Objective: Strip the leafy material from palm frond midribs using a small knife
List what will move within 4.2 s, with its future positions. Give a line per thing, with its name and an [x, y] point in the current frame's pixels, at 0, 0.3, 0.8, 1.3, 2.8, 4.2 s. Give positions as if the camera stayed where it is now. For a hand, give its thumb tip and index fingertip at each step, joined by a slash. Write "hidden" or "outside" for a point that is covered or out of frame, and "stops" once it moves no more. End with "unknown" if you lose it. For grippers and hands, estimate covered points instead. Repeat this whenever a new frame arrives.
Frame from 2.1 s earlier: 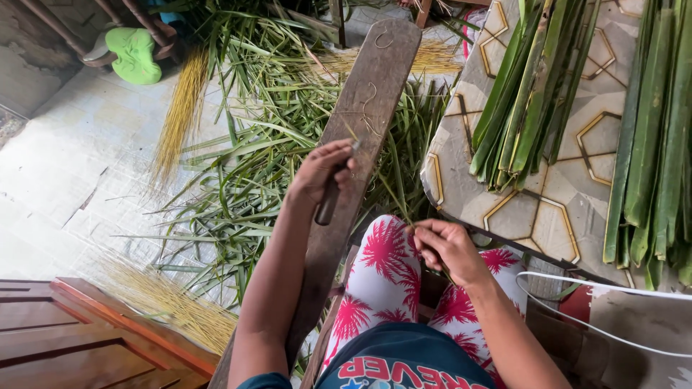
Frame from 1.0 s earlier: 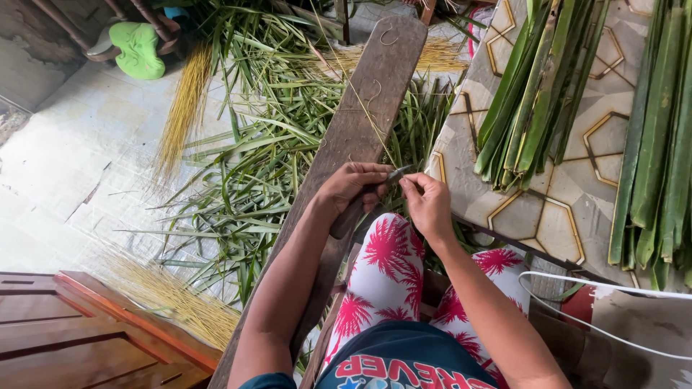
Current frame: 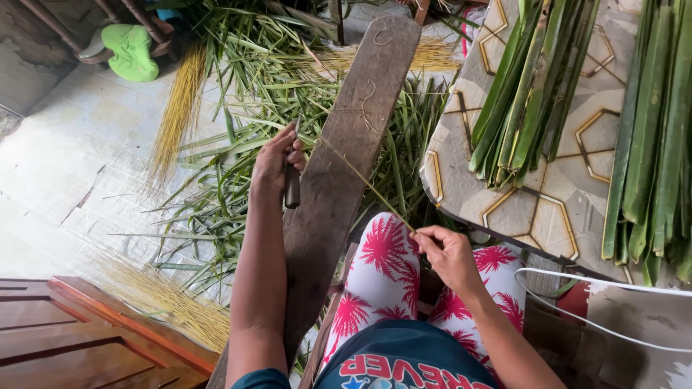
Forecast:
small knife with dark handle: [293, 168] [350, 194] [368, 196] [353, 195] [350, 194] [319, 175]
thin palm midrib: [362, 179] [370, 122] [363, 121] [359, 129] [368, 121] [380, 190]
left hand: [296, 133]/[299, 123] [365, 162]/[370, 153] [380, 169]/[383, 163] [370, 164]/[373, 160] [367, 162]/[372, 154] [325, 140]/[332, 133]
right hand: [417, 237]/[411, 237] [410, 191]/[408, 188] [392, 173]/[391, 174] [395, 183]/[390, 185] [417, 199]/[409, 198] [446, 265]/[438, 264]

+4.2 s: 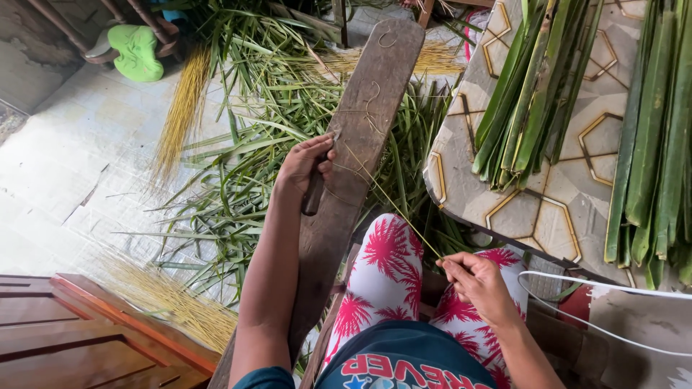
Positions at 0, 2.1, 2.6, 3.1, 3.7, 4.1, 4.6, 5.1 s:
small knife with dark handle: [320, 175] [356, 191] [358, 192] [374, 204] [380, 210] [369, 194] stops
thin palm midrib: [381, 190] [367, 158] [371, 149] [427, 166] [462, 169] [553, 146] [541, 273] [532, 367]
left hand: [326, 140]/[333, 134] [375, 167]/[368, 169] [376, 171]/[378, 171] [392, 194]/[406, 187] [402, 202]/[409, 200] [378, 161]/[392, 163] [381, 174]/[387, 177] [375, 174]/[384, 176]

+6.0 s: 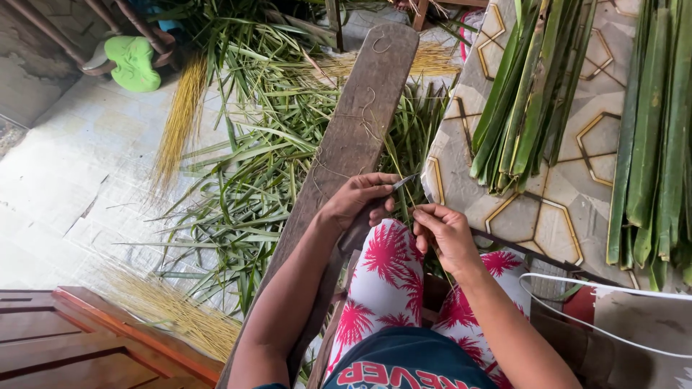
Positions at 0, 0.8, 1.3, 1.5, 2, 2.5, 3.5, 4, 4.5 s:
small knife with dark handle: [373, 206] [353, 203] [335, 198] [311, 187] [358, 207] [344, 201] [356, 207] [327, 192] [337, 202]
thin palm midrib: [409, 197] [401, 209] [399, 232] [405, 247] [400, 201] [392, 211] [398, 203] [394, 208] [387, 222]
left hand: [387, 188]/[396, 178] [371, 179]/[378, 173] [351, 171]/[358, 164] [320, 157]/[323, 147] [375, 184]/[382, 175] [360, 175]/[367, 165] [373, 185]/[380, 175] [340, 156]/[344, 150] [338, 143]/[350, 156]
right hand: [416, 213]/[413, 211] [403, 215]/[399, 217] [406, 243]/[401, 243] [411, 255]/[406, 256] [403, 199]/[396, 201] [395, 213]/[389, 215] [404, 212]/[398, 212] [408, 228]/[402, 227] [406, 225]/[402, 223]

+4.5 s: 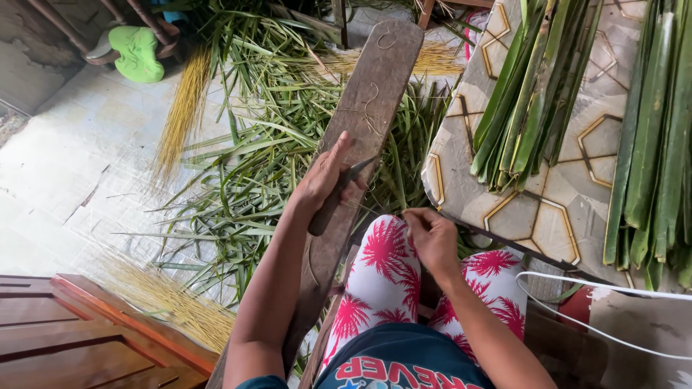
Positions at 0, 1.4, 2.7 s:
small knife with dark handle: [338, 192] [20, 231] [220, 302]
thin palm midrib: [387, 215] [18, 172] hidden
left hand: [342, 133]/[353, 148] [35, 223]/[37, 229] [284, 271]/[255, 238]
right hand: [406, 218]/[402, 216] [451, 267]/[443, 264] [458, 264]/[449, 261]

